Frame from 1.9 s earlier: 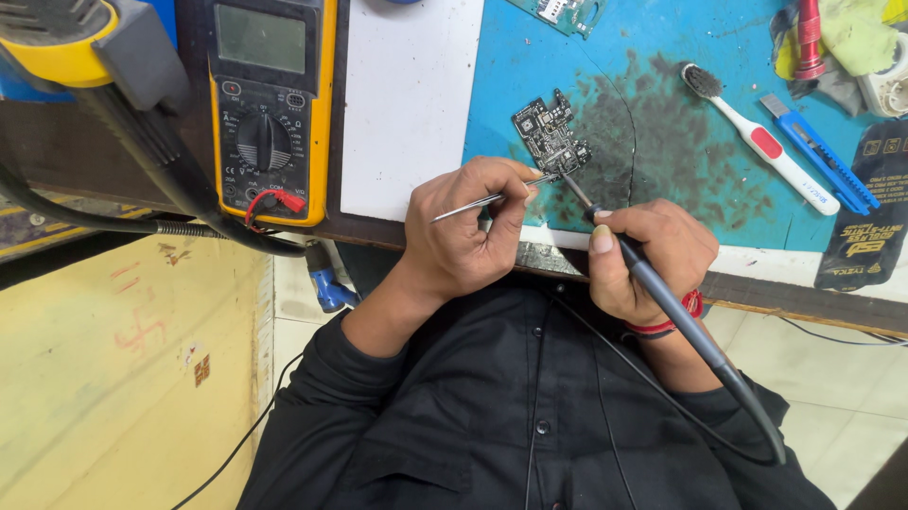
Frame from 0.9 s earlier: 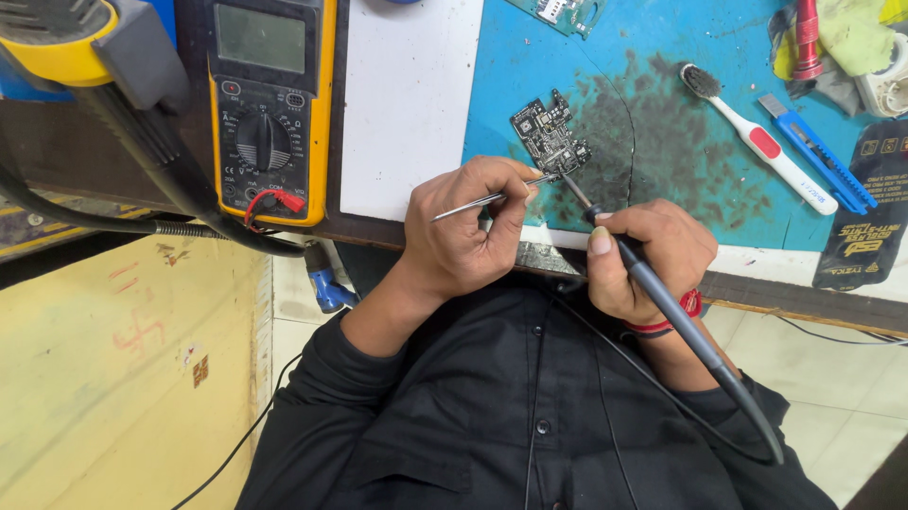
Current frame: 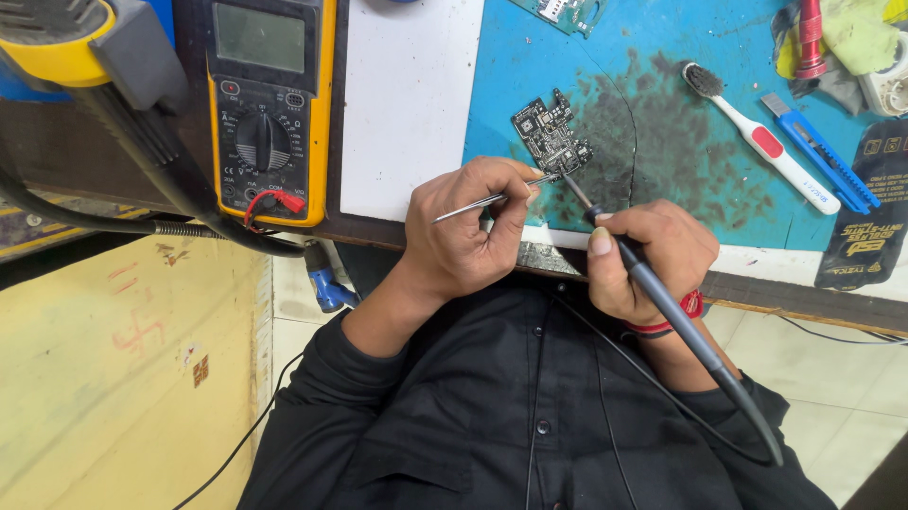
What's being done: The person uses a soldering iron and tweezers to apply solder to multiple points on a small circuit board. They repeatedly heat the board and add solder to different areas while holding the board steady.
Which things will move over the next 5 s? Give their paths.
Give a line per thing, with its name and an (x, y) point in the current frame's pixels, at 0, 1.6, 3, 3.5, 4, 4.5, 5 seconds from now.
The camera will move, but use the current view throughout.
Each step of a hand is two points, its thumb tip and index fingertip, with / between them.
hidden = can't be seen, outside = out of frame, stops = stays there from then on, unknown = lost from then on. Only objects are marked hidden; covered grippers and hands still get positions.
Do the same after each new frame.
grey soldering iron: (657, 292) (653, 290) (577, 183) (698, 237) (675, 265) (672, 272) (671, 272)
metal tweezers: (490, 200) hidden (487, 172) (486, 179) (483, 188) stops
right hand: (598, 226)/(613, 221) (595, 225)/(608, 219) (553, 162)/(572, 114) (645, 192)/(657, 160) (622, 206)/(632, 198) (617, 213)/(628, 210) (611, 211)/(620, 210)

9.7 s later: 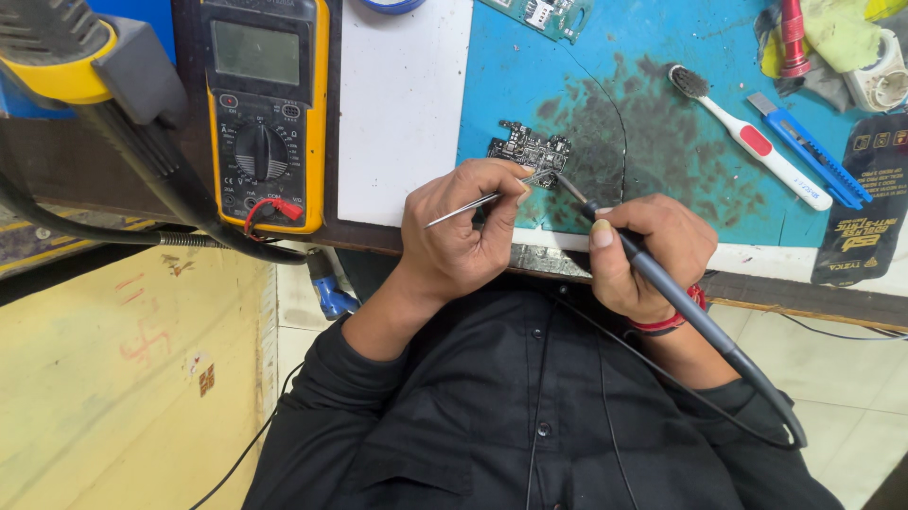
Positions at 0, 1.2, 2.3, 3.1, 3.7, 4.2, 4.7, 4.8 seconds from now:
grey soldering iron: (663, 282) (660, 280) (655, 278) (655, 279) (656, 279) (656, 279) (654, 260) (640, 249)
left hand: (524, 186)/(512, 185) (521, 186)/(511, 185) (518, 186)/(509, 182) (518, 185)/(509, 183) (520, 184)/(510, 183) (519, 185)/(509, 183) (518, 181)/(503, 179) (514, 179)/(494, 175)
right hand: (601, 217)/(612, 218) (597, 217)/(609, 215) (595, 217)/(607, 213) (594, 218)/(607, 217) (594, 218)/(606, 215) (595, 217)/(608, 216) (605, 206)/(615, 186) (598, 198)/(610, 170)

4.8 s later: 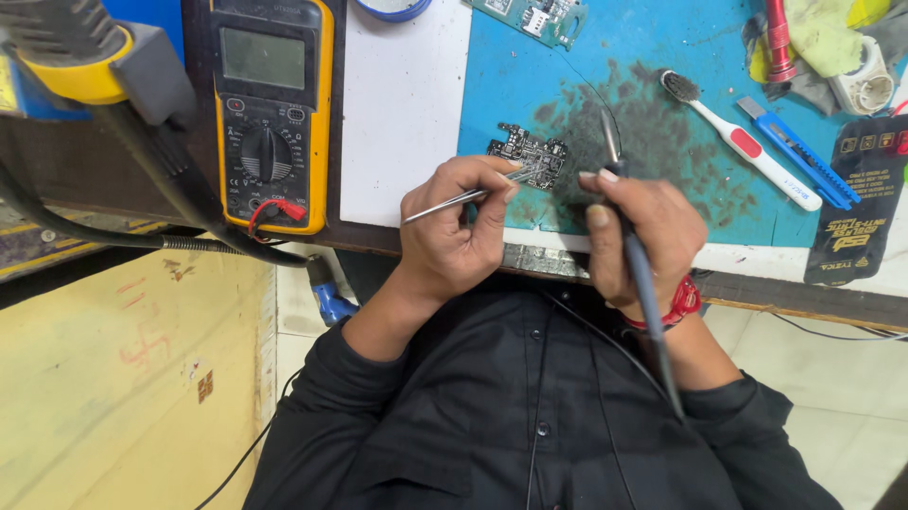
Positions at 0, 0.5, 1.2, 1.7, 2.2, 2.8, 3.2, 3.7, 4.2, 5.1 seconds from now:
grey soldering iron: (636, 252) (575, 214) (659, 273) (653, 297) (649, 295) (647, 294) (647, 294) (649, 294) (648, 292) (636, 273)
metal tweezers: (468, 195) (437, 181) (479, 194) (480, 207) (480, 207) (480, 208) (480, 207) (480, 207) (480, 203) (328, 46)
left hand: (512, 183)/(493, 180) (477, 174)/(451, 161) (520, 184)/(504, 177) (521, 196)/(505, 194) (521, 195)/(505, 194) (521, 194)/(505, 195) (520, 194)/(505, 196) (520, 194)/(505, 193) (520, 193)/(502, 191) (378, 10)/outside
right hand: (595, 202)/(606, 175) (534, 186)/(560, 131) (609, 217)/(622, 203) (591, 238)/(608, 233) (586, 236)/(604, 232) (586, 234)/(603, 230) (585, 231)/(604, 231) (588, 233)/(603, 231) (589, 231)/(605, 229) (589, 213)/(605, 204)

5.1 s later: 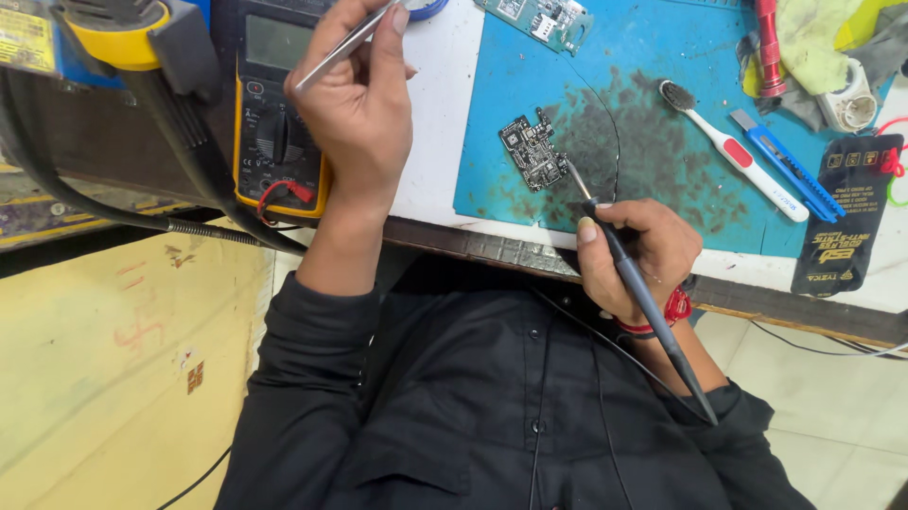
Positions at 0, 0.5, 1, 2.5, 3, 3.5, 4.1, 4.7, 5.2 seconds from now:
grey soldering iron: (633, 279) (626, 281) (626, 281) (661, 283) stops
metal tweezers: (349, 44) (366, 30) (362, 32) (488, 202) stops
left hand: (399, 12)/outside (407, 4)/outside (407, 2)/outside (527, 195)/(512, 192) stops

